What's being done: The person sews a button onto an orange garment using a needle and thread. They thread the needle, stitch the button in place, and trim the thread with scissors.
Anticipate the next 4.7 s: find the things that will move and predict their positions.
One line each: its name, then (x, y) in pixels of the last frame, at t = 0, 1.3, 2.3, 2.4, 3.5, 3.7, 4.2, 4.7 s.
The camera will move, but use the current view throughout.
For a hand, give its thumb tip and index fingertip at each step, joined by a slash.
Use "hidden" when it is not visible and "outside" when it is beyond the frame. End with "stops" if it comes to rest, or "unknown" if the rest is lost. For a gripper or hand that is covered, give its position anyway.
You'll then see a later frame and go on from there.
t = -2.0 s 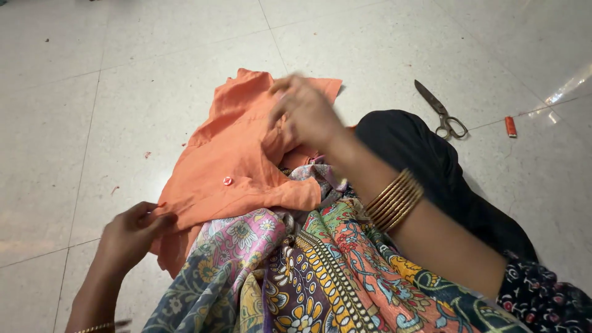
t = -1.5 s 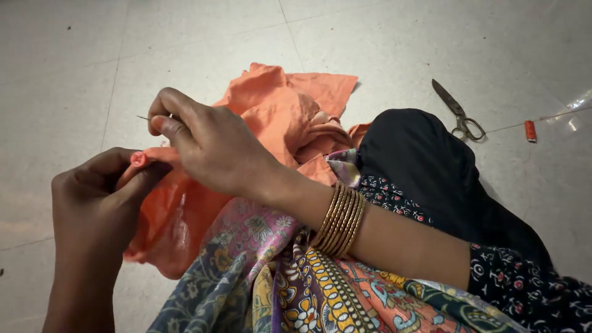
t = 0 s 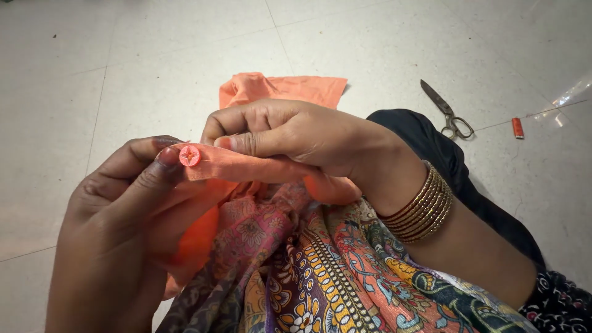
orange garment: (231, 171) (252, 170) (249, 150) (247, 148) (243, 150) (245, 150) (235, 163) (241, 159)
sewing needle: (200, 145) (208, 149) hidden hidden (198, 173) (193, 172) (233, 74) (266, 46)
orange button: (189, 155) (218, 158) (195, 171) (196, 171) (197, 174) (200, 177) (191, 183) (140, 215)
left hand: (171, 153)/(190, 157) (200, 156)/(211, 163) (189, 169)/(220, 158) (192, 173)/(223, 157) (192, 174)/(221, 170) (194, 182)/(225, 176) (190, 186)/(197, 187) (138, 214)/(134, 214)
right hand: (222, 153)/(203, 171) (231, 149)/(209, 163) (211, 169)/(205, 162) (211, 170)/(206, 164) (213, 176)/(203, 168) (214, 175)/(208, 169) (245, 97)/(237, 105) (272, 66)/(271, 67)

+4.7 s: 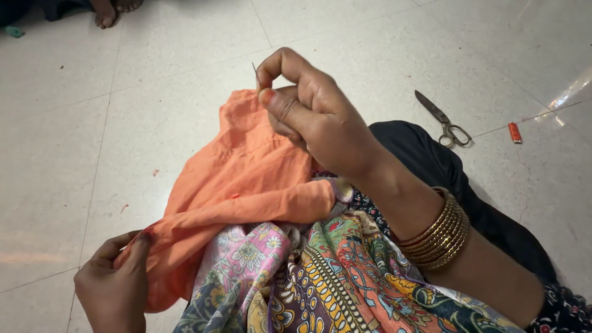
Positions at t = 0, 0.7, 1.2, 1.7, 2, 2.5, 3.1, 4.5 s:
orange garment: (242, 176) (242, 177) (244, 172) (240, 177) (193, 161) (166, 171) (185, 183) (175, 204)
sewing needle: (256, 76) (299, 30) hidden hidden hidden (181, 62) (138, 99) (163, 154)
orange button: (146, 235) (137, 247) (150, 256) (140, 232) (50, 140) (64, 93) (106, 142) (156, 152)
left hand: (144, 235)/(141, 234) (136, 248)/(132, 249) (148, 259)/(141, 262) (134, 235)/(148, 244) (74, 160)/(116, 151) (59, 123)/(113, 106) (98, 158)/(120, 147) (147, 162)/(133, 158)
right hand: (263, 93)/(262, 94) (304, 55)/(304, 53) (332, 27)/(329, 30) (383, 7)/(383, 36) (318, 25)/(316, 37) (176, 80)/(178, 75) (177, 115)/(166, 108) (191, 153)/(163, 132)

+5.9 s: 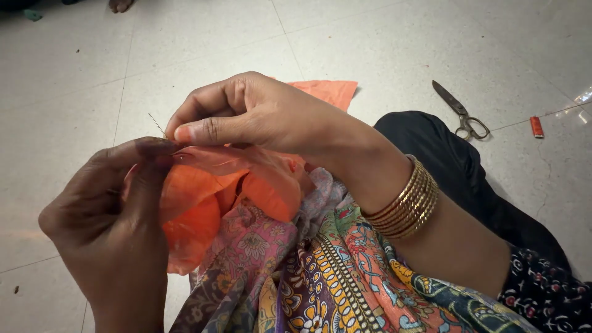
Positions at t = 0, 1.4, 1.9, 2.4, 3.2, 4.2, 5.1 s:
orange garment: (227, 176) (270, 199) (275, 177) (266, 184) (232, 188) (246, 184) (242, 183)
sewing needle: (157, 125) hidden hidden (212, 106) (185, 110) (182, 131) (204, 147)
orange button: hidden hidden hidden hidden (156, 140) (192, 153) (176, 151)
left hand: (160, 153)/(163, 145) outside (218, 213)/(220, 210) (220, 147)/(218, 143) (142, 143)/(157, 153) (171, 153)/(190, 156) (158, 155)/(177, 160)
right hand: (186, 134)/(173, 141) (347, 63)/(348, 63) (331, 73)/(332, 69) (213, 114)/(214, 116) (192, 127)/(196, 127) (198, 141)/(192, 140) (209, 157)/(191, 161)

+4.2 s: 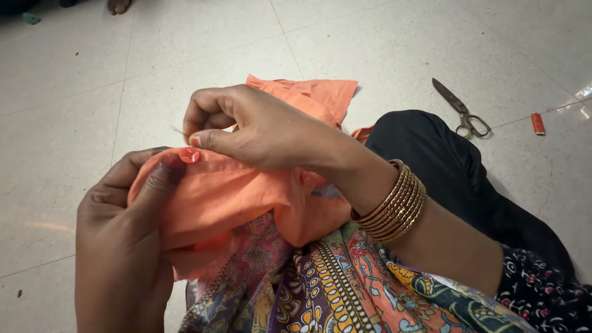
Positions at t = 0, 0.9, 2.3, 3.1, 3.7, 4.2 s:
sewing needle: (179, 132) (202, 148) hidden hidden (144, 154) hidden
orange button: (190, 154) (174, 153) (178, 153) (170, 147) (161, 148) hidden
left hand: (168, 155)/(188, 158) (155, 156)/(175, 162) (164, 156)/(193, 152) (152, 154)/(178, 148) (143, 159)/(174, 150) (159, 161)/(179, 155)
right hand: (196, 142)/(190, 141) (207, 158)/(190, 163) (201, 150)/(191, 151) (193, 143)/(174, 134) (168, 158)/(165, 142) (158, 148)/(158, 146)

